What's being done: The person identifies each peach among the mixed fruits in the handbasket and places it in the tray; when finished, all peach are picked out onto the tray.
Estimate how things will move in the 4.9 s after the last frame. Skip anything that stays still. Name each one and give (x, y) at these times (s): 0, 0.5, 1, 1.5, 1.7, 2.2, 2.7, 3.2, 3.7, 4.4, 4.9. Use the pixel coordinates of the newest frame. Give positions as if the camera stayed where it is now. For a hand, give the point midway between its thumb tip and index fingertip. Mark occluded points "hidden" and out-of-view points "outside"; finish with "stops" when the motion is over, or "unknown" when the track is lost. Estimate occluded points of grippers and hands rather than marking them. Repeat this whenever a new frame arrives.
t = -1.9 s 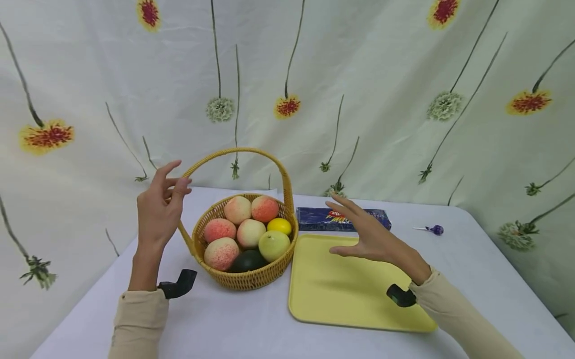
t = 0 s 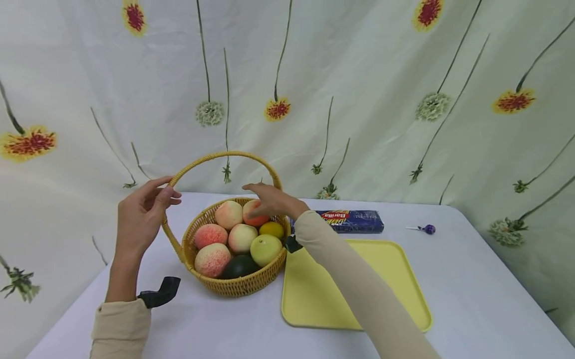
reddish pink peach: (255, 213) (255, 213) (255, 212) (255, 212) (255, 209) (254, 213) (257, 217) (271, 219) (290, 220) (306, 236) (305, 244)
right hand: (233, 201) (232, 203) (238, 210) (240, 209) (239, 206) (239, 207) (242, 212) (258, 213) (278, 215) (292, 234) (292, 239)

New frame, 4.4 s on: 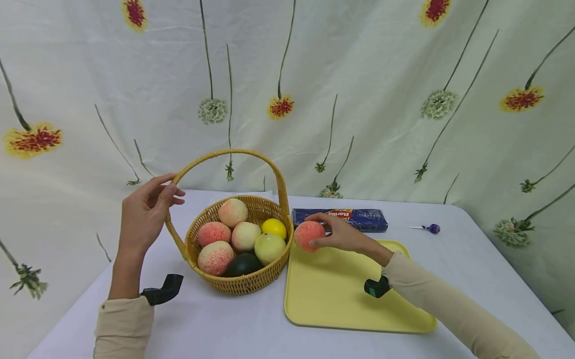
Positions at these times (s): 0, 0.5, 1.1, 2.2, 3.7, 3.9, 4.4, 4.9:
reddish pink peach: (310, 235) (308, 243) (309, 246) (309, 249) (303, 255) stops
right hand: (295, 233) (295, 238) (296, 241) (296, 245) (239, 222) (235, 220) (229, 227) (230, 230)

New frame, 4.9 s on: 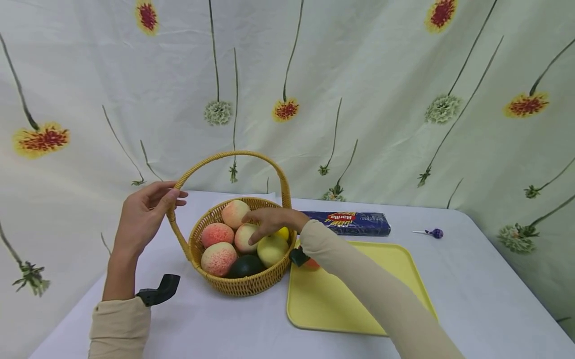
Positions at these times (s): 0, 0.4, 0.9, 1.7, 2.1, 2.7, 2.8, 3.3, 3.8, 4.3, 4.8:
pale peach with pink blush: (248, 238) (249, 238) (247, 240) (247, 240) (246, 240) (245, 235) (244, 234) (248, 227) (250, 230) (262, 224) (268, 222)
right hand: (234, 231) (232, 234) (233, 236) (231, 235) (231, 236) (232, 232) (232, 230) (235, 226) (237, 226) (249, 222) (253, 219)

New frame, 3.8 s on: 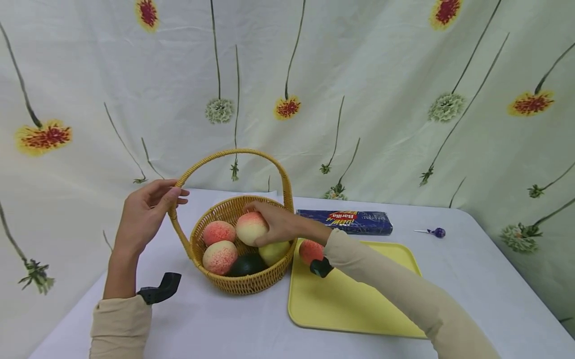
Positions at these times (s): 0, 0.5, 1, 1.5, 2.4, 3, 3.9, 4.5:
pale peach with pink blush: (252, 228) (264, 222) (269, 221) (280, 218) (304, 223) (322, 229) (340, 236) (347, 240)
right hand: (239, 225) (251, 221) (255, 218) (266, 212) (292, 219) (310, 225) (326, 233) (335, 237)

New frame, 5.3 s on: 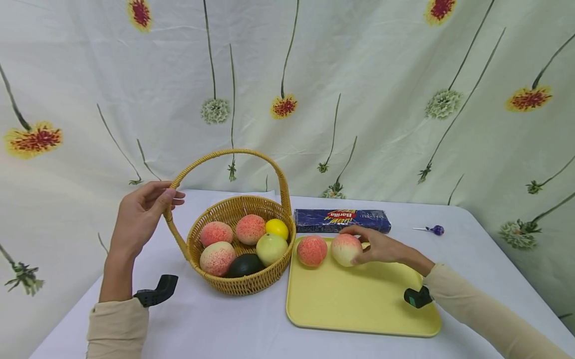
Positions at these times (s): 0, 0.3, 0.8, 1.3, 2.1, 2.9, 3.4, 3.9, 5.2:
right hand: (333, 247) (333, 248) (333, 249) (334, 249) (316, 230) (249, 222) (236, 219) (233, 212) (230, 217)

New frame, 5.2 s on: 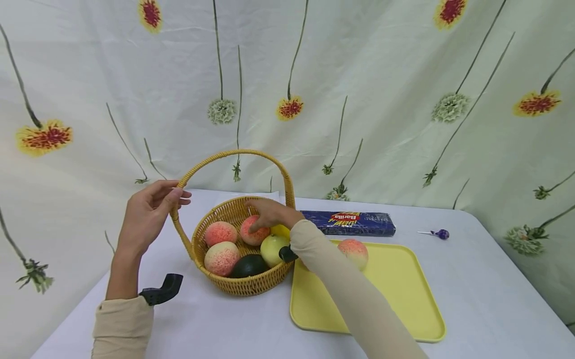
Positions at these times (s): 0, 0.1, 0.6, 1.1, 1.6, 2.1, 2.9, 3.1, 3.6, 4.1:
speckled pink and cream peach: (254, 230) (254, 230) (255, 230) (254, 230) (255, 227) (255, 224) (257, 224) (260, 221) (263, 219) (273, 218)
right hand: (235, 217) (235, 217) (237, 222) (237, 225) (239, 221) (239, 220) (243, 218) (245, 214) (251, 215) (263, 215)

